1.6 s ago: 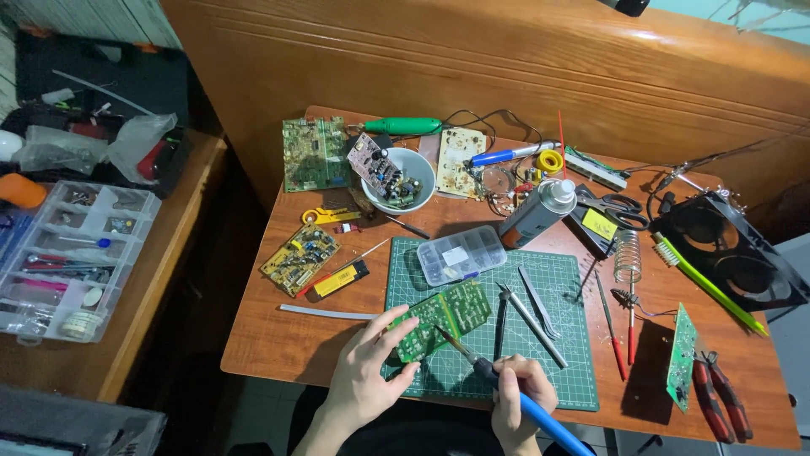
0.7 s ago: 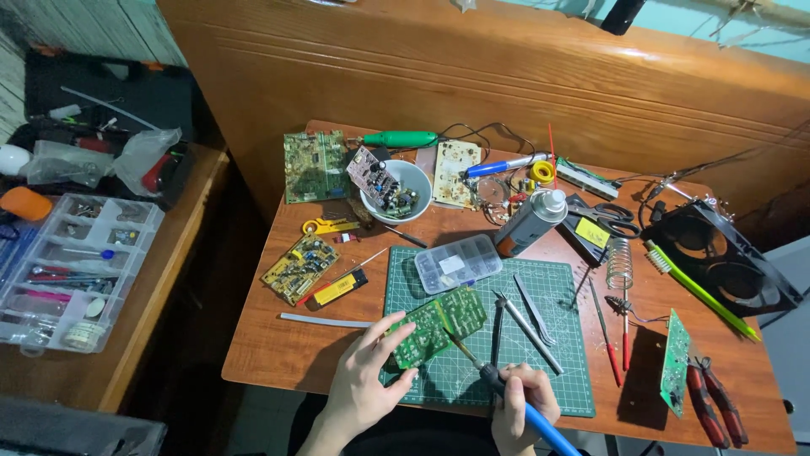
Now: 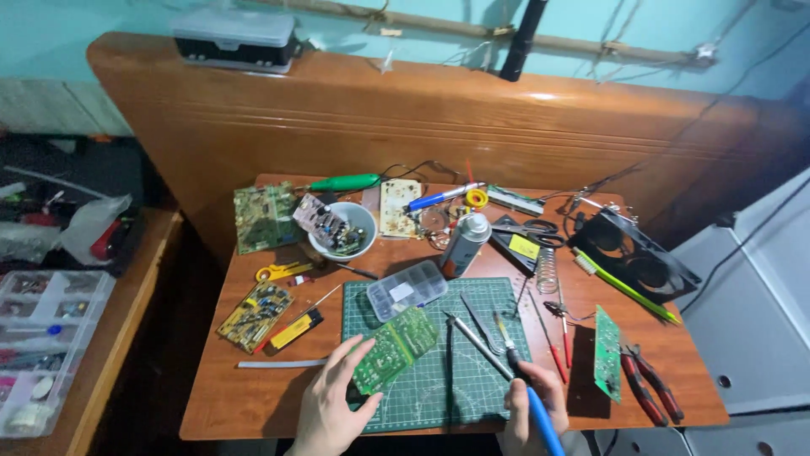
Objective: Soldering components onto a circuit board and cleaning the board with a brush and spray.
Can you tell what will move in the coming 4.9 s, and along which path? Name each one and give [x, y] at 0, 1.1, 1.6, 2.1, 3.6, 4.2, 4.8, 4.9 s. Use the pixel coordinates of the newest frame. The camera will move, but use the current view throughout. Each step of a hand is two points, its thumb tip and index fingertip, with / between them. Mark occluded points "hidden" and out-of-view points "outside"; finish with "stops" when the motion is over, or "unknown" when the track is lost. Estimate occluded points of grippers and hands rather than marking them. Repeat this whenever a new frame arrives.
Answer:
green circuit board: [394, 351] [408, 340] [413, 334] [405, 334] [399, 332] stops
blue-handled soldering iron: [528, 386] [541, 341] stops
spray can with red straw: [463, 246] [463, 246] [463, 246] [556, 275] [457, 399] [471, 407] [516, 312] [506, 282]
left hand: [380, 396]/[373, 338] [392, 384]/[386, 330] [399, 376]/[389, 322] [388, 368]/[374, 318] [383, 369]/[365, 317] stops
right hand: [521, 380]/[523, 363] [517, 318]/[524, 299] [452, 246]/[515, 216] [523, 277]/[554, 258] [429, 404]/[433, 362] [437, 429]/[452, 370] [496, 313]/[547, 273] [495, 289]/[540, 245]

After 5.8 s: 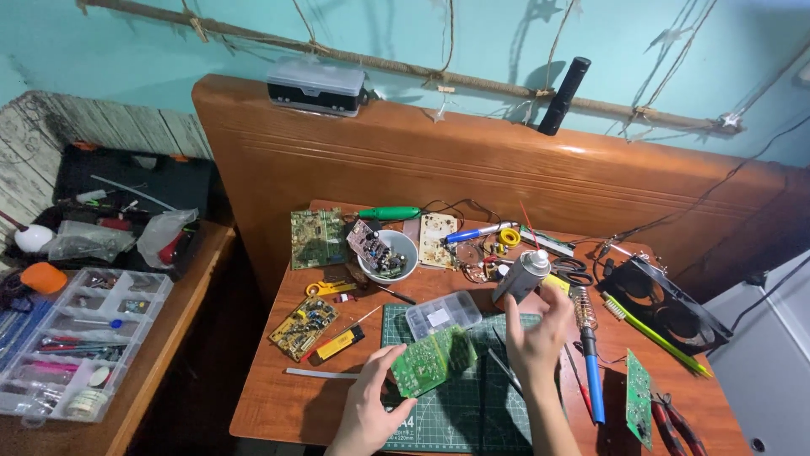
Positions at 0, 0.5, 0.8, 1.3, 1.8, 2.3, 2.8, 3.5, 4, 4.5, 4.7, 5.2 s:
green circuit board: [433, 360] [431, 360] [440, 367] [438, 365] [438, 365] [417, 348] [428, 367] [441, 375] [444, 375] [444, 376] [444, 377] [447, 385]
thin black brush: [482, 395] [482, 395] [482, 395] [482, 395] [482, 395] [482, 395] [488, 384] [500, 401] [502, 422] [502, 418] [509, 423] [508, 423]
left hand: [415, 399]/[404, 344] [414, 399]/[403, 345] [417, 407]/[412, 350] [396, 404]/[390, 348] [400, 394]/[387, 351] [407, 382]/[384, 332] [419, 399]/[400, 347] [429, 406]/[418, 352] [429, 410]/[421, 356] [428, 410]/[420, 356] [429, 411]/[420, 356] [430, 416]/[424, 358]
right hand: [509, 299]/[541, 285] [507, 351]/[518, 349] [494, 391]/[498, 396] [522, 409]/[532, 448] [510, 407]/[518, 443] [508, 409]/[517, 445] [474, 384]/[488, 391] [500, 387]/[476, 369] [481, 391]/[462, 412] [479, 394]/[459, 408] [481, 398]/[468, 419] [475, 396]/[457, 401]

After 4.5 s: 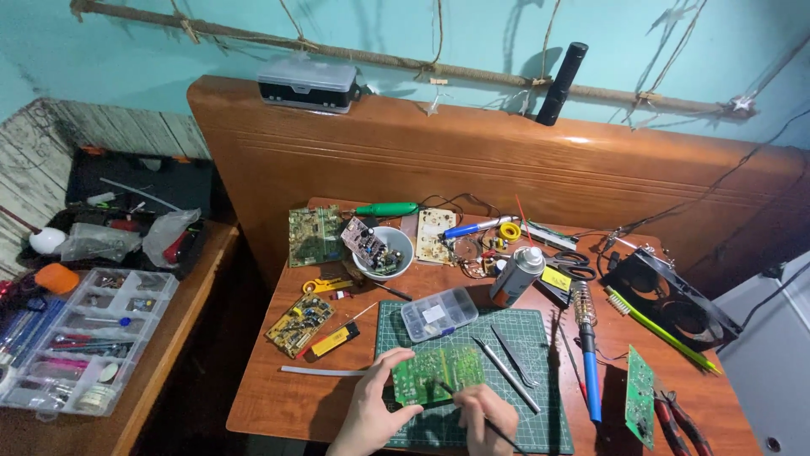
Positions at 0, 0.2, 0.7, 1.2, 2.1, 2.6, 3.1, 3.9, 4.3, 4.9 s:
green circuit board: [437, 374] [437, 374] [440, 382] [439, 392] stops
thin black brush: [481, 418] [488, 423] [481, 418] [494, 429] [496, 436] [486, 432] [493, 436] [486, 413] [489, 386] [493, 389]
left hand: [421, 407]/[414, 353] [422, 408]/[413, 353] [423, 413]/[417, 355] [424, 424]/[425, 365] stops
right hand: [470, 392]/[452, 405] [473, 395]/[461, 417] [467, 393]/[450, 399] [491, 401]/[462, 421] [494, 411]/[463, 427] [481, 403]/[455, 415] [496, 413]/[460, 424] [467, 388]/[470, 373] [495, 394]/[485, 363] [488, 388]/[486, 379]

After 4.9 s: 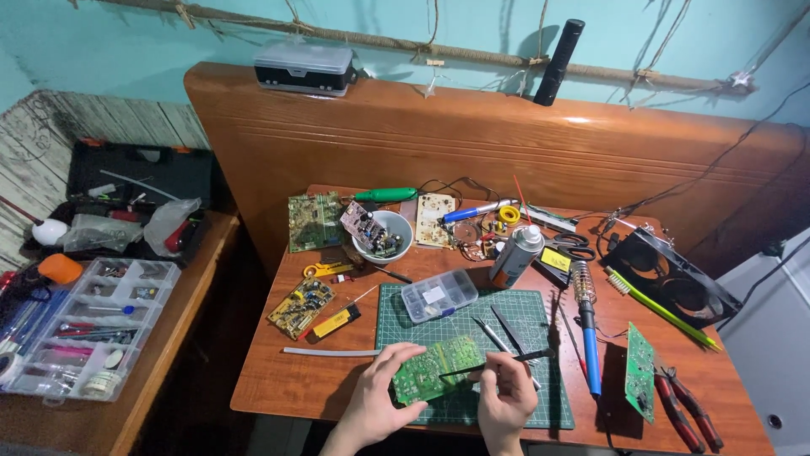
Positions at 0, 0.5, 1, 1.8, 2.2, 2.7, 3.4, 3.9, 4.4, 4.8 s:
thin black brush: [494, 365] [489, 363] [491, 363] [492, 388] [489, 381] [487, 384] [489, 387] [494, 391] [481, 388] [484, 388]
right hand: [489, 365]/[487, 356] [485, 365]/[481, 356] [479, 370]/[494, 346] [486, 374]/[456, 385] [480, 368]/[460, 366] [480, 370]/[458, 384] [479, 371]/[459, 380] [492, 372]/[468, 392] [467, 373]/[450, 374] [473, 373]/[452, 383]

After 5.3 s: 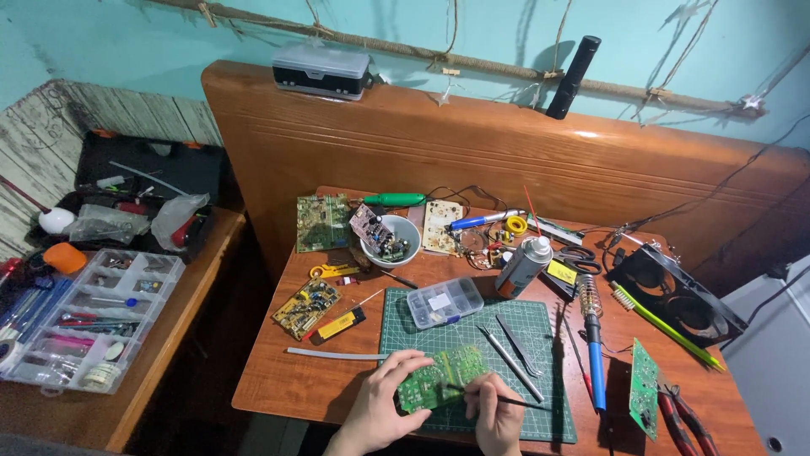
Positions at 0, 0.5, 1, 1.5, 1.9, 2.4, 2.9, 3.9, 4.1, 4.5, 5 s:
right hand: [489, 382]/[466, 395] [479, 377]/[459, 389] [482, 377]/[463, 392] [469, 378]/[454, 388] [476, 376]/[459, 393] [468, 376]/[452, 382] [478, 377]/[458, 394] [482, 372]/[459, 383] [485, 375]/[462, 396] [485, 372]/[460, 387] [484, 374]/[461, 382]

